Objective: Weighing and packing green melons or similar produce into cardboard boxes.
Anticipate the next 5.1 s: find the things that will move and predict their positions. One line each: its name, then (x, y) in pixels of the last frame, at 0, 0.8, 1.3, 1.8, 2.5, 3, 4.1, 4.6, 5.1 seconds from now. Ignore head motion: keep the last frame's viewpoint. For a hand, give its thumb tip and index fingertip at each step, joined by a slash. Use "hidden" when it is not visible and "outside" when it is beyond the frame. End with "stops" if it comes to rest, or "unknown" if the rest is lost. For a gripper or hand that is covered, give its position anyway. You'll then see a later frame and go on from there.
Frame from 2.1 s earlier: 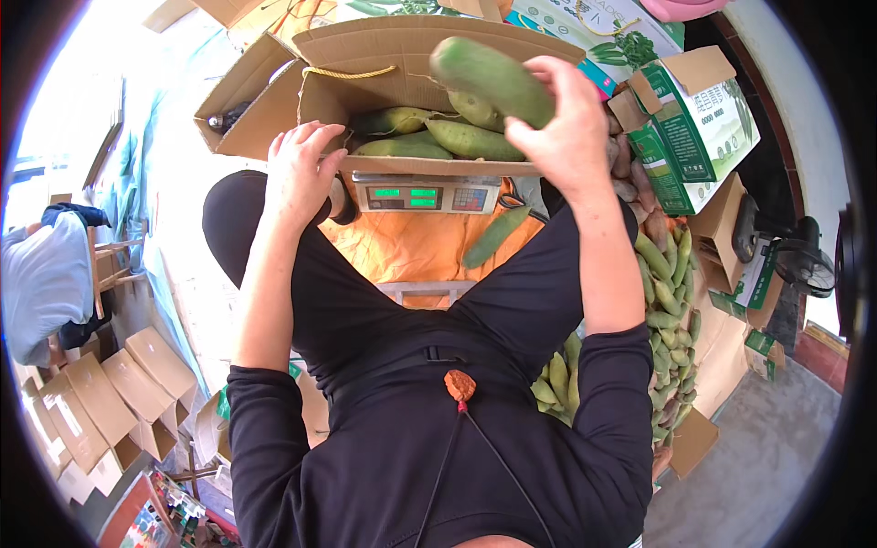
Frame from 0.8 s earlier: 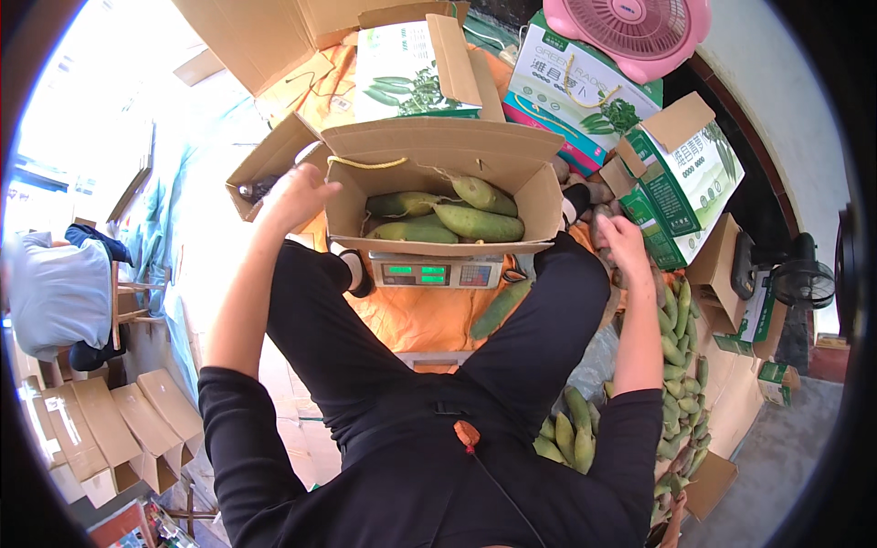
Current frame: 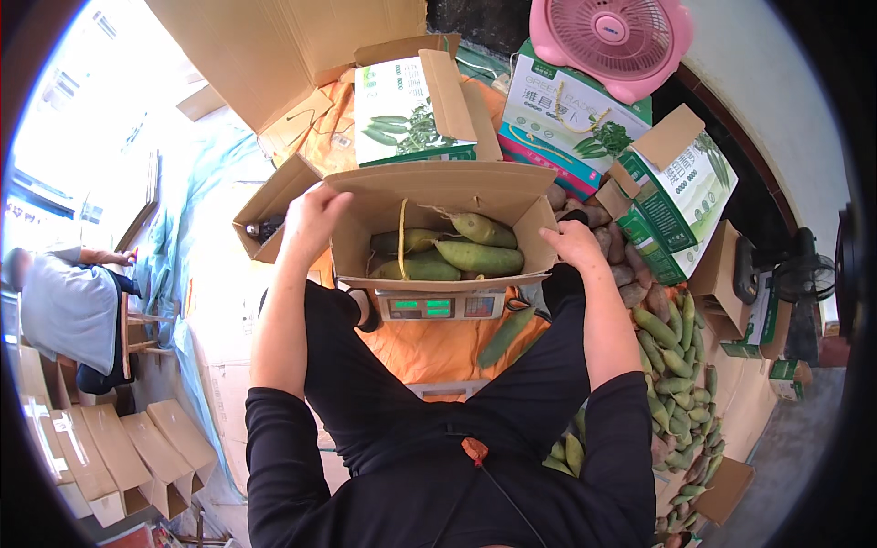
cardboard produce box with yellow handles: (441, 229) (445, 211) (287, 146) (183, 318) (279, 413) (239, 440) stops
green and white cardboard produce box: (674, 185) (674, 185) (674, 185) (674, 185) (674, 185) (674, 185) (686, 177) (704, 185) (693, 199)
left hand: (358, 204)/(345, 207) (342, 221)/(330, 223) (202, 194)/(199, 204) (132, 381)/(129, 378) (207, 415)/(202, 414) (316, 363)/(311, 350) (333, 377)/(328, 366) (298, 335)/(299, 329) (311, 238)/(315, 224)
right hand: (544, 231)/(558, 241) (559, 223)/(564, 232) (491, 107)/(499, 127) (257, 275)/(274, 274) (281, 364)/(283, 361) (360, 216)/(362, 217) (624, 171)/(627, 164) (707, 199)/(708, 198) (727, 197)/(731, 196)

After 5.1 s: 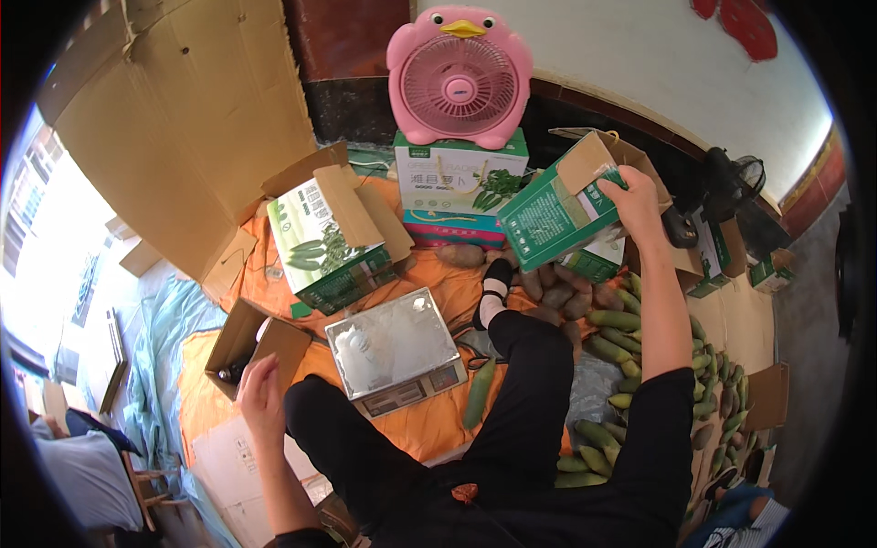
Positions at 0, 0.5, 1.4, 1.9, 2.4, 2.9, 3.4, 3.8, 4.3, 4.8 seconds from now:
green and white cardboard produce box: (575, 203) (418, 287) (381, 329) (385, 332) (392, 330) (385, 333) stops
left hand: (273, 371)/(272, 359) (348, 352)/(343, 322) (383, 387)/(374, 359) (335, 303)/(322, 299) (371, 360)/(363, 344) (361, 386)/(358, 377) (350, 383)/(346, 374) (350, 388)/(347, 379) (362, 388)/(359, 382) (366, 385)/(364, 379)
right hand: (601, 185)/(605, 182) (405, 315)/(419, 314) (405, 357)/(405, 362) (413, 375)/(401, 374) (410, 369)/(401, 370) (431, 351)/(427, 345) (533, 382)/(535, 379) (501, 411)/(514, 403) (524, 406)/(532, 400) (544, 324)/(551, 299)

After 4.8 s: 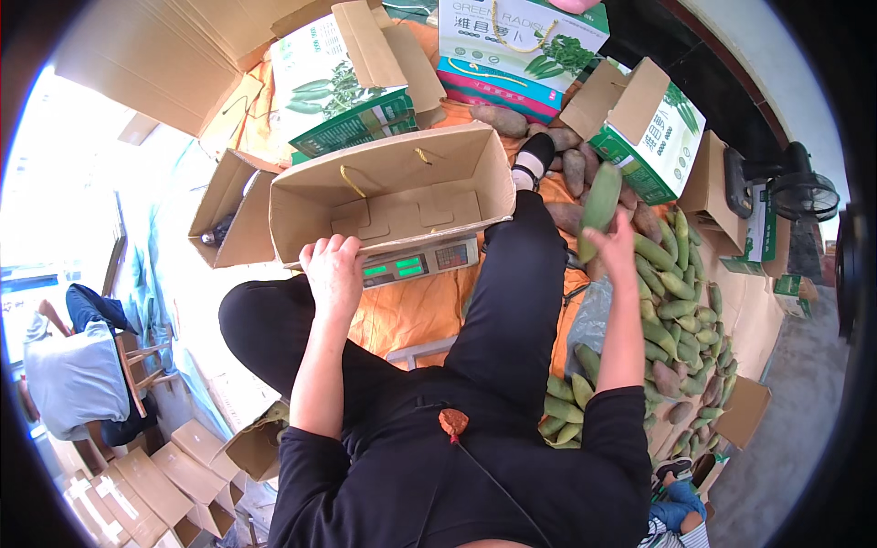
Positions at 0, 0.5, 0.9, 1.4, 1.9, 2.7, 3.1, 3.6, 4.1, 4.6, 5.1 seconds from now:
green radish with pale tip: (599, 208) (356, 180) (343, 228) hidden hidden (398, 225) stops
long green radish with yellow patch: hidden hidden hidden hidden hidden hidden (603, 341) (584, 162) (455, 200) (432, 225) (432, 225)
left hand: (360, 257)/(358, 250) (359, 259)/(357, 255) (353, 258)/(351, 253) (353, 254)/(346, 247) (343, 252)/(338, 238) (354, 256)/(354, 247) (360, 257)/(357, 250) (362, 256)/(360, 251) (362, 255)/(359, 250) (353, 257)/(352, 248) (351, 254)/(349, 244)
right hand: (586, 232)/(601, 206) (395, 205)/(379, 169) (362, 218)/(357, 213) (453, 211)/(455, 195) (557, 315)/(557, 311) (591, 402)/(594, 395) (616, 333)/(629, 321) (616, 190)/(653, 154) (388, 199)/(388, 192) (376, 196)/(372, 181) (574, 285)/(577, 279)

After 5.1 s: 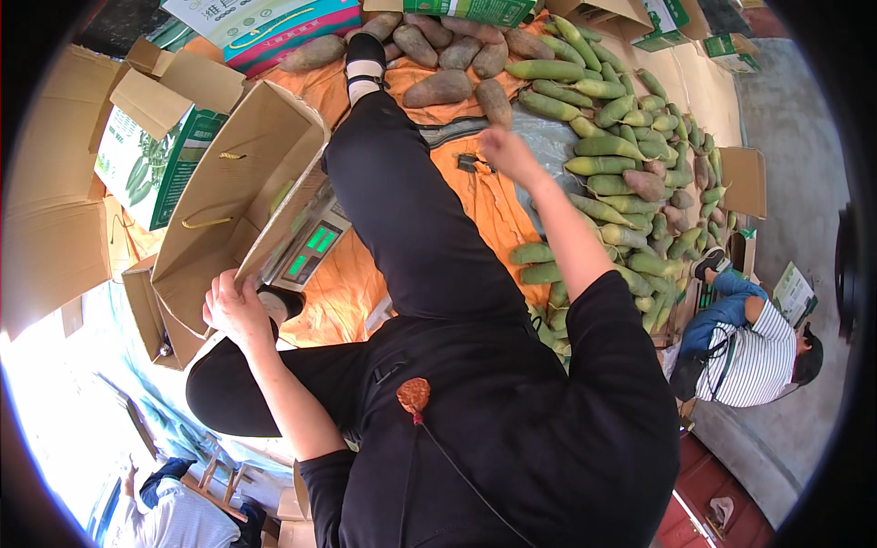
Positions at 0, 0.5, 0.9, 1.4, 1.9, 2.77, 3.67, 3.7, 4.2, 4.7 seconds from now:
slender green radish: hidden hidden hidden (509, 137) (321, 65) (274, 171) stops
green radish with pale end: hidden hidden hidden hidden hidden hidden (588, 246) (588, 246) (593, 250) (566, 201)
right hand: (479, 148)/(480, 140) (517, 269)/(509, 259) (523, 246)/(524, 245) (527, 145)/(520, 126) (349, 77)/(335, 33) (367, 79)/(361, 65) (537, 240)/(537, 220) (539, 237)/(540, 214) (562, 238)/(559, 230) (585, 190)/(590, 179)

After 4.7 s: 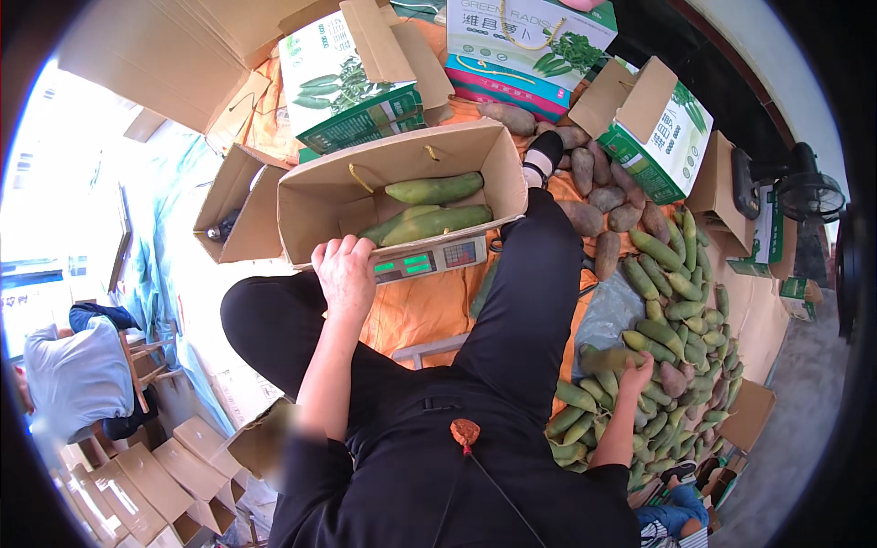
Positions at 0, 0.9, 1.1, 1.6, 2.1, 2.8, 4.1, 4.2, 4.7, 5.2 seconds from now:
green radish with pale end: (610, 360) (405, 200) (386, 208) (393, 210) stops
right hand: (628, 360)/(637, 353) (417, 205)/(426, 178) (417, 189)/(426, 160) (599, 208)/(600, 196) (534, 308)/(534, 305) (548, 297)/(548, 297) (448, 200)/(439, 152) (451, 194)/(435, 153) (579, 229)/(585, 212) (544, 369)/(542, 358)

